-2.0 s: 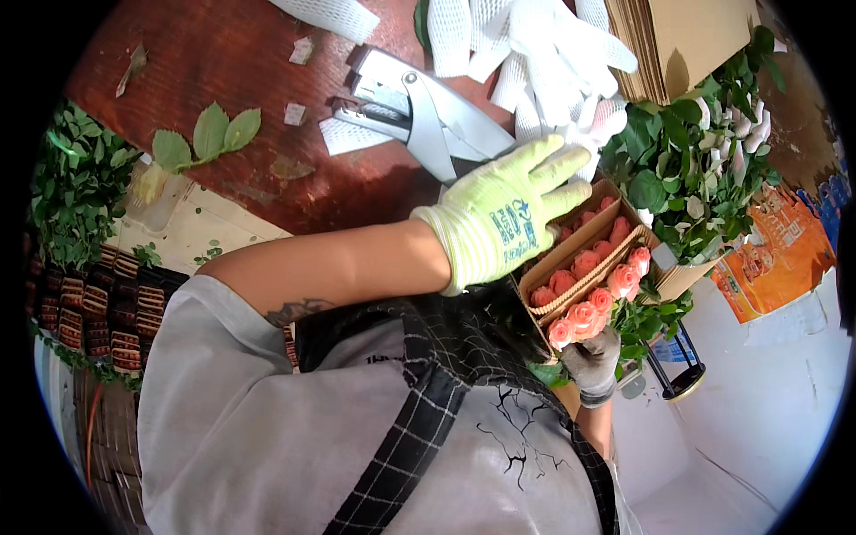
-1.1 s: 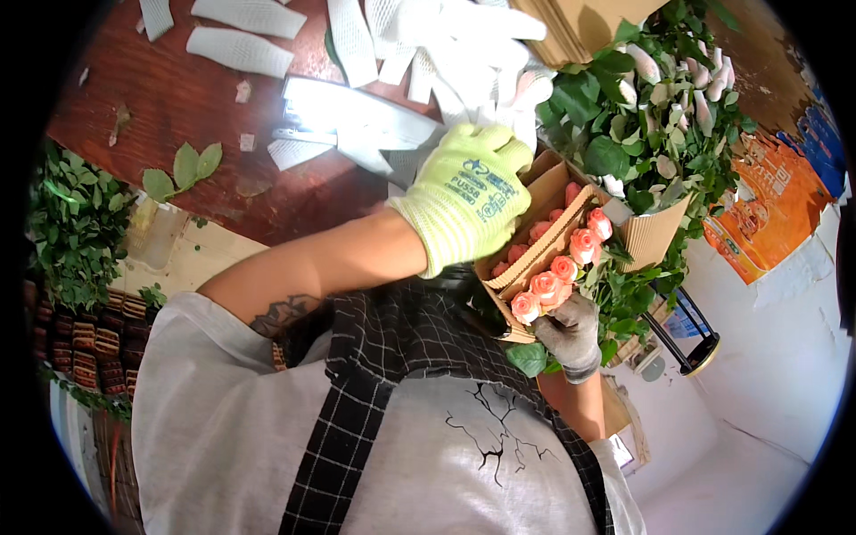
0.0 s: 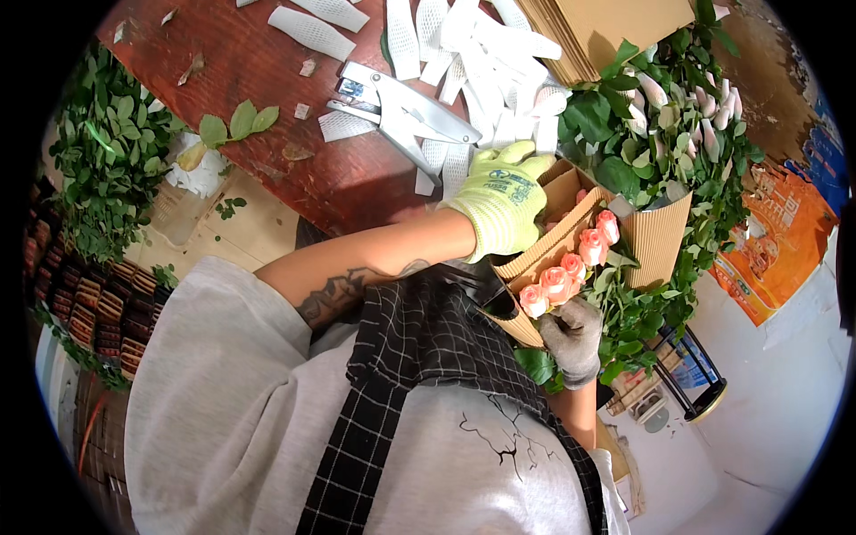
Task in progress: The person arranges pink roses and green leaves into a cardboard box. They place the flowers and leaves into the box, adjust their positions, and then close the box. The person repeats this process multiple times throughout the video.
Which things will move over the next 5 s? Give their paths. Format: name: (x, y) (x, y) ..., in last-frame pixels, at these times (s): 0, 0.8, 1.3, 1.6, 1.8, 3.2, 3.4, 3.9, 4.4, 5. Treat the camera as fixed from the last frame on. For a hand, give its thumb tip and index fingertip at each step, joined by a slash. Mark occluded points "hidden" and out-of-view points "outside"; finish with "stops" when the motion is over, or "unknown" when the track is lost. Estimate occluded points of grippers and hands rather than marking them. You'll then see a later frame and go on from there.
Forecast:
bunch of pink roses: (572, 266) (558, 259) (546, 241) (545, 240) (545, 241) (543, 235) (542, 234) (543, 238) (542, 233) (546, 231)
left hand: (532, 228)/(528, 202) (547, 223)/(560, 203) (487, 246)/(559, 205) (477, 246)/(550, 196) (476, 248)/(549, 194) (534, 210)/(521, 211) (530, 219)/(520, 218) (530, 218)/(515, 217) (550, 214)/(532, 196) (528, 208)/(558, 188)
right hand: (545, 319)/(542, 308) (532, 315)/(538, 312) (527, 301)/(529, 296) (524, 307)/(527, 298) (523, 309)/(527, 300) (521, 297)/(523, 291) (519, 295)/(523, 290) (520, 298)/(522, 293) (521, 297)/(520, 289) (521, 291)/(526, 286)

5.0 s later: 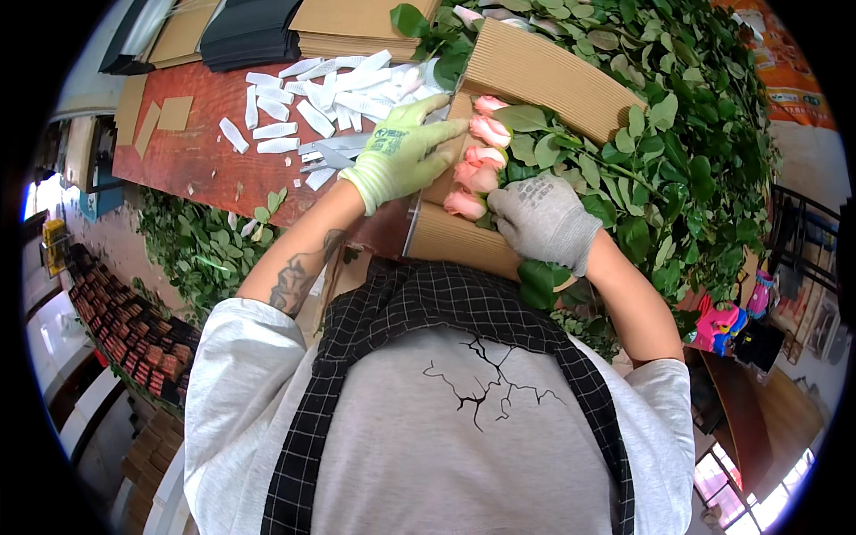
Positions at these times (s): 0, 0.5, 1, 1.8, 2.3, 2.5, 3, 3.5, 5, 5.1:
bunch of pink roses: (483, 158) (483, 159) (483, 158) (481, 157) (482, 151) (484, 149) (485, 138) (489, 129) (482, 159) (482, 159)
left hand: (448, 151)/(462, 122) (433, 200)/(467, 123) (442, 202)/(469, 124) (464, 256)/(471, 232) (476, 244)/(483, 203) (472, 242)/(477, 206) (496, 228)/(485, 194) (494, 202)/(493, 164) (213, 137)/(201, 126) (199, 131)/(184, 121)
right hand: (504, 220)/(509, 214) (503, 219)/(508, 216) (502, 220)/(507, 216) (505, 199)/(509, 182) (516, 176)/(518, 152) (511, 173)/(519, 160) (518, 151)/(519, 132) (526, 133)/(524, 121) (590, 257)/(588, 236) (577, 254)/(575, 236)

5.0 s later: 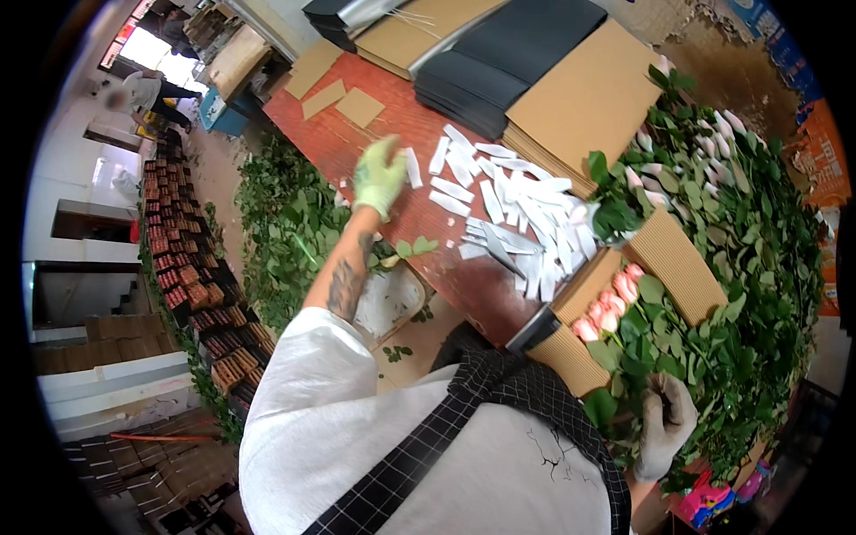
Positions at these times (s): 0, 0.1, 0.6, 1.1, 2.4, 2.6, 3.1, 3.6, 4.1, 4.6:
corrugated cardboard flower wrap: (619, 301) (619, 301) (619, 301) (619, 301) (604, 318) (606, 321) (611, 322) (620, 316) stops
small rectangular cardboard piece: (360, 107) (360, 107) (365, 154) (495, 186) (662, 384) (662, 384) hidden hidden hidden hidden
left hand: (404, 154)/(396, 136) (382, 135)/(373, 116) (353, 180)/(334, 176) (454, 223)/(451, 218) (608, 331)/(623, 319) (612, 329)/(655, 304) (589, 327)/(637, 320) (618, 307)/(619, 291) (626, 303)/(632, 280) (516, 261)/(539, 235)
right hand: (652, 399)/(657, 384) (644, 394)/(649, 381) (613, 379)/(617, 361) (600, 364)/(601, 342) (625, 341)/(633, 336) (617, 358)/(625, 353) (589, 376)/(597, 372) (634, 325)/(654, 311) (640, 312)/(654, 305) (609, 302)/(620, 317)

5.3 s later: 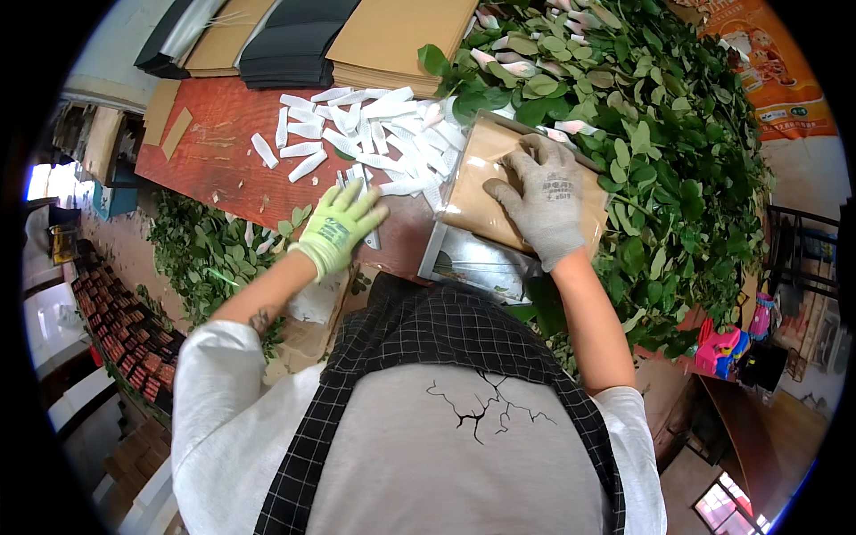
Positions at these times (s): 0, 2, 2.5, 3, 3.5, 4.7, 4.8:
silver plier stapler: (358, 201) (336, 208) (369, 96) (433, 94) (367, 126) (386, 192) (395, 192)
corrugated cardboard flower wrap: (519, 185) (533, 195) (533, 195) (526, 192) (518, 187) (516, 192) (522, 189)
left hand: (356, 240)/(383, 209) (336, 231)/(361, 214) (401, 112)/(392, 77) (453, 105)/(444, 78) (387, 133)/(376, 95) (408, 195)/(399, 154) (385, 194)/(392, 152)
right hand: (495, 185)/(512, 167) (421, 209)/(401, 164) (455, 211)/(471, 173) (489, 210)/(497, 210) (491, 202)/(497, 199) (478, 206)/(485, 207) (473, 209)/(482, 206)

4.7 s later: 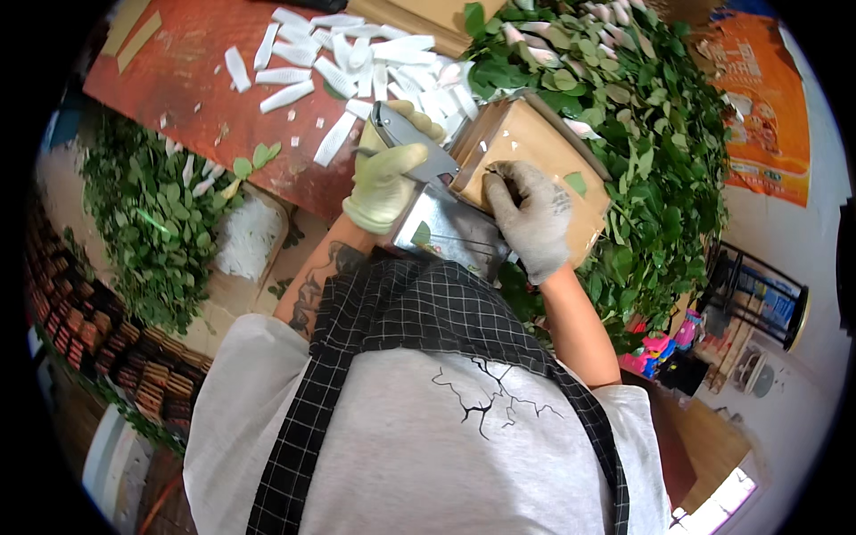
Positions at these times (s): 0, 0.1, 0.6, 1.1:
silver plier stapler: (412, 144) (416, 149) (619, 268) (624, 242)
corrugated cardboard flower wrap: (532, 177) (543, 176) (632, 187) (550, 191)
left hand: (419, 153)/(413, 103) (394, 145)/(405, 100) (578, 265)/(634, 272) (554, 193)/(540, 169)
right hand: (493, 181)/(494, 183) (491, 185)/(494, 182) (602, 325)/(566, 225) (637, 292)/(637, 245)

